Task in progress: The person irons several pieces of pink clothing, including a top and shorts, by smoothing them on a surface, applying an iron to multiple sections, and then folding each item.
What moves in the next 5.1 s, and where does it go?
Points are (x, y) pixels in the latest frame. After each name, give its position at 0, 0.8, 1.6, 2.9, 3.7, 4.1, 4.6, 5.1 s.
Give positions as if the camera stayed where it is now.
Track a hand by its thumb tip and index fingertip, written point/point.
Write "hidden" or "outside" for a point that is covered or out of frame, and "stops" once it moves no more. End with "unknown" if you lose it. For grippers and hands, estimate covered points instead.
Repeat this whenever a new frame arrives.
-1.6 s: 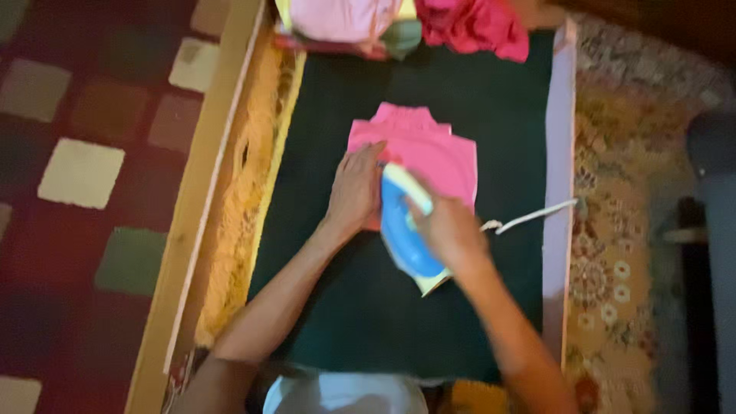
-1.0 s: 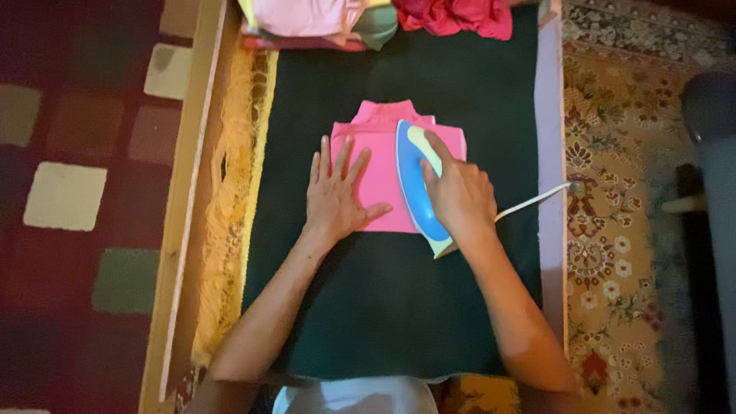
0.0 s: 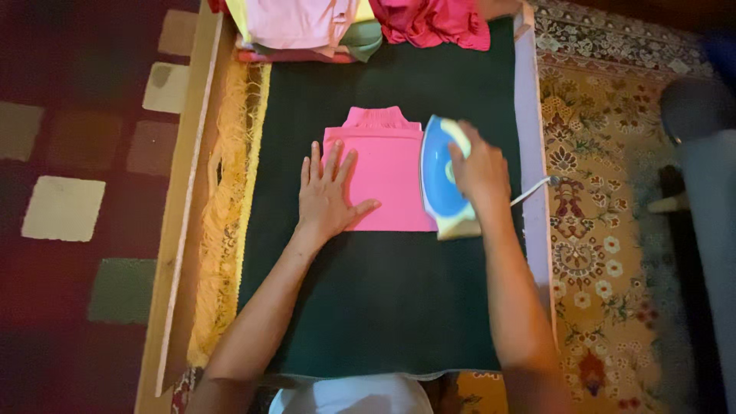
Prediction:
blue and yellow iron: (449, 175) (461, 150) (521, 104) (521, 104) (403, 151) (386, 174) (380, 182) (397, 185)
light pink folded garment: (384, 173) (384, 173) (395, 174) (379, 171) (360, 174) stops
left hand: (379, 203)/(351, 151) (379, 206)/(354, 151) (330, 211)/(348, 191) (365, 174)/(360, 132) (337, 181)/(319, 184) (323, 182)/(315, 190) (338, 201)/(309, 177) (355, 217)/(326, 167)
right hand: (451, 143)/(463, 120) (468, 122)/(487, 99) (432, 200)/(502, 159) (373, 172)/(377, 147) (404, 145)/(418, 110) (376, 170)/(380, 137) (382, 188)/(379, 155) (396, 202)/(393, 169)

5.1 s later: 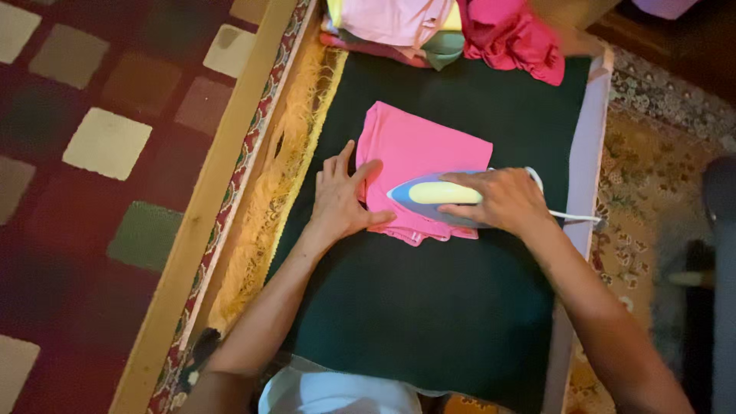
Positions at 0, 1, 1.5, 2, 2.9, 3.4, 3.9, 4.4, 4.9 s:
blue and yellow iron: (446, 198) (424, 144) (425, 133) (456, 188) (460, 161) (539, 228) (602, 201) (644, 209) (690, 215)
light pink folded garment: (423, 168) (423, 168) (423, 168) (423, 168) (423, 168) (428, 184) (446, 165) outside outside
hot pink shorts: (509, 37) (509, 37) (509, 37) (509, 37) (509, 37) (509, 37) (509, 37) (509, 37) (503, 21)
left hand: (393, 220)/(376, 166) (394, 216)/(380, 161) (391, 201)/(371, 139) (392, 215)/(372, 137) (387, 219)/(369, 134) (391, 201)/(368, 127) (433, 144)/(438, 133) outside (532, 56)/(550, 38)
right hand: (440, 214)/(443, 181) (406, 132)/(422, 105) (401, 116)/(417, 97) (439, 185)/(450, 155) (431, 143)/(447, 126) (520, 187)/(541, 185) (578, 207)/(586, 203) (574, 225)/(581, 215) (586, 238)/(590, 234)

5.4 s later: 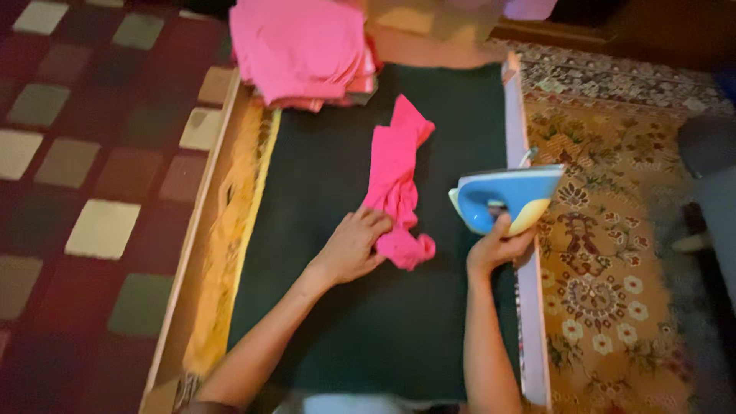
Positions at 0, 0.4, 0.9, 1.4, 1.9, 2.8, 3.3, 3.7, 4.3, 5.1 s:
blue and yellow iron: (504, 200) (416, 242) stops
hot pink shorts: (396, 184) (370, 248) (357, 228) (357, 206) (372, 223) (400, 254) (358, 271) (398, 233) (372, 238) (388, 250)
left hand: (383, 253)/(391, 229) (386, 259)/(368, 205) (301, 193)/(284, 182) (382, 269)/(367, 223) (360, 239)/(344, 226) (371, 273)/(361, 252) (389, 266)/(379, 231) (343, 240)/(324, 209) (297, 171)/(242, 163) (298, 212)/(252, 181)
right hand: (507, 213)/(521, 209) (481, 219)/(541, 225) (391, 244)/(393, 229) (412, 247)/(421, 199) (429, 247)/(431, 210) (488, 220)/(458, 198) (378, 273)/(386, 237) (480, 242)/(499, 232) (521, 228)/(528, 210) (549, 267)/(550, 245)

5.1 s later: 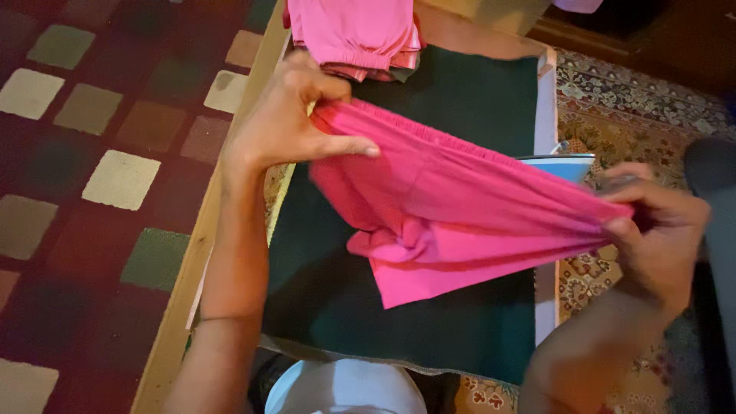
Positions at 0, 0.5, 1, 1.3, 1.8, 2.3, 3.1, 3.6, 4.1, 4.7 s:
blue and yellow iron: (552, 168) (552, 168) (552, 168) (552, 168) (552, 168) (552, 168) (410, 228) (545, 124) (526, 130) (515, 120)
hot pink shorts: (449, 207) (482, 212) (459, 196) (443, 106) (376, 186) (368, 205) (366, 217) (360, 208) (359, 211) (365, 214)
left hand: (376, 157)/(335, 121) (382, 151)/(333, 122) (344, 126)/(318, 89) (314, 17)/outside (300, 238)/(311, 232) (345, 226)/(347, 195) (367, 171)/(361, 164) (391, 321)/(404, 267) (411, 318)/(418, 295) (421, 330)/(418, 313)
right hand: (606, 230)/(599, 217) (605, 219)/(604, 211) (625, 177)/(624, 172) (623, 110)/(639, 64) (436, 281)/(433, 271) (501, 220)/(537, 225) (438, 237)/(442, 208) (548, 143)/(590, 141) (507, 148)/(535, 147) (498, 132)/(536, 125)

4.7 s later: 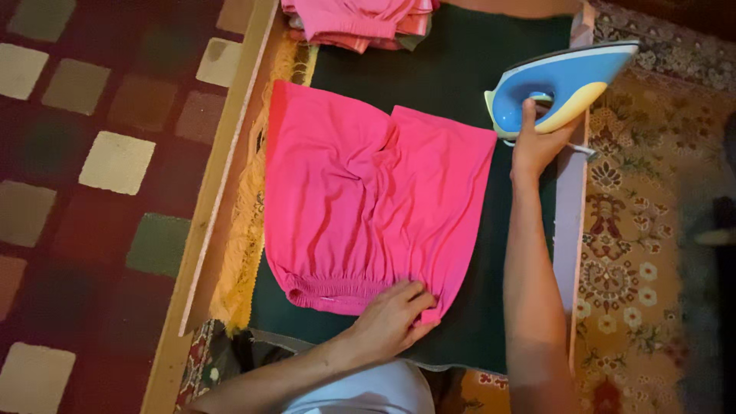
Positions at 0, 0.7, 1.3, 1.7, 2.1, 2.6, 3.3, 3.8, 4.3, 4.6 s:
hot pink shorts: (375, 201) (371, 191) (317, 204) (366, 151) (434, 204) (401, 182) (421, 190) (430, 165) (426, 174) (420, 175)
left hand: (433, 326)/(430, 308) (403, 316)/(397, 303) (309, 296)/(280, 281) (278, 274)/(251, 253) (309, 244)/(300, 235) (364, 260)/(362, 249) (389, 277)/(372, 253) (394, 255)/(387, 241) (385, 256)/(391, 240) (397, 203)/(361, 165)
right hand: (529, 103)/(574, 95) (491, 125)/(498, 132) (297, 124)/(314, 90) (479, 50)/(490, 28) (579, 117)/(600, 105) (454, 119)/(506, 96) (454, 178)/(498, 161) (470, 98)/(514, 67) (434, 238)/(491, 211) (430, 248)/(489, 213)

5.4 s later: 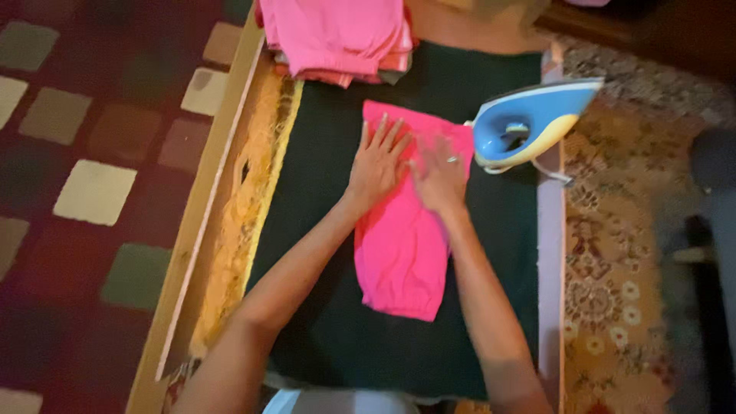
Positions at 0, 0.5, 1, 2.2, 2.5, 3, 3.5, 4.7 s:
blue and yellow iron: (529, 124) (526, 106) (391, 220) (374, 229) (401, 219) (407, 177) (413, 152) (409, 159)
left hand: (410, 164)/(408, 133) (415, 248)/(407, 194) (392, 290)/(371, 223) (391, 219)/(392, 172) (384, 204)/(385, 171) (386, 214)/(381, 179) (401, 175)/(400, 144) (393, 155)/(381, 124)
right hand: (415, 151)/(427, 126) (512, 132)/(535, 132) (424, 213)/(437, 185) (409, 220)/(417, 191) (419, 221)/(426, 189) (423, 165)/(430, 136) (435, 138)/(442, 107) (433, 149)/(445, 123)

